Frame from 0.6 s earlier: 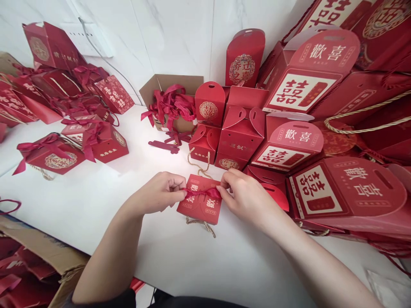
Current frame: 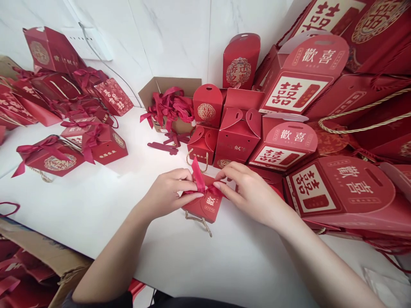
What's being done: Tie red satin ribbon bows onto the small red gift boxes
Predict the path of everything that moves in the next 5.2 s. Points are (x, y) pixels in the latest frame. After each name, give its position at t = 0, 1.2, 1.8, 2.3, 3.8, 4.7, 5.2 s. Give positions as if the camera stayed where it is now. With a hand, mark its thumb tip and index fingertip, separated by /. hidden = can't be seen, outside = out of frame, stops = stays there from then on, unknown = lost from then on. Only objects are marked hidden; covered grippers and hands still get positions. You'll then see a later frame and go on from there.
small red gift box with gold cord handles: (202, 199) (200, 198) (199, 198) (199, 197) (204, 210) (203, 207) (203, 203)
red satin ribbon bow: (202, 186) (203, 192) (201, 189) (201, 188) (206, 207) (204, 204) (203, 201)
left hand: (200, 194)/(202, 194) (177, 196)/(194, 201) (186, 187)/(186, 189) (192, 179)/(175, 187) (206, 219)/(182, 201) (203, 216)/(185, 200) (203, 211)/(177, 198)
right hand: (218, 184)/(217, 184) (224, 209)/(218, 215) (222, 203)/(218, 210) (227, 210)/(223, 219) (204, 194)/(218, 200) (206, 190)/(206, 200) (210, 189)/(219, 201)

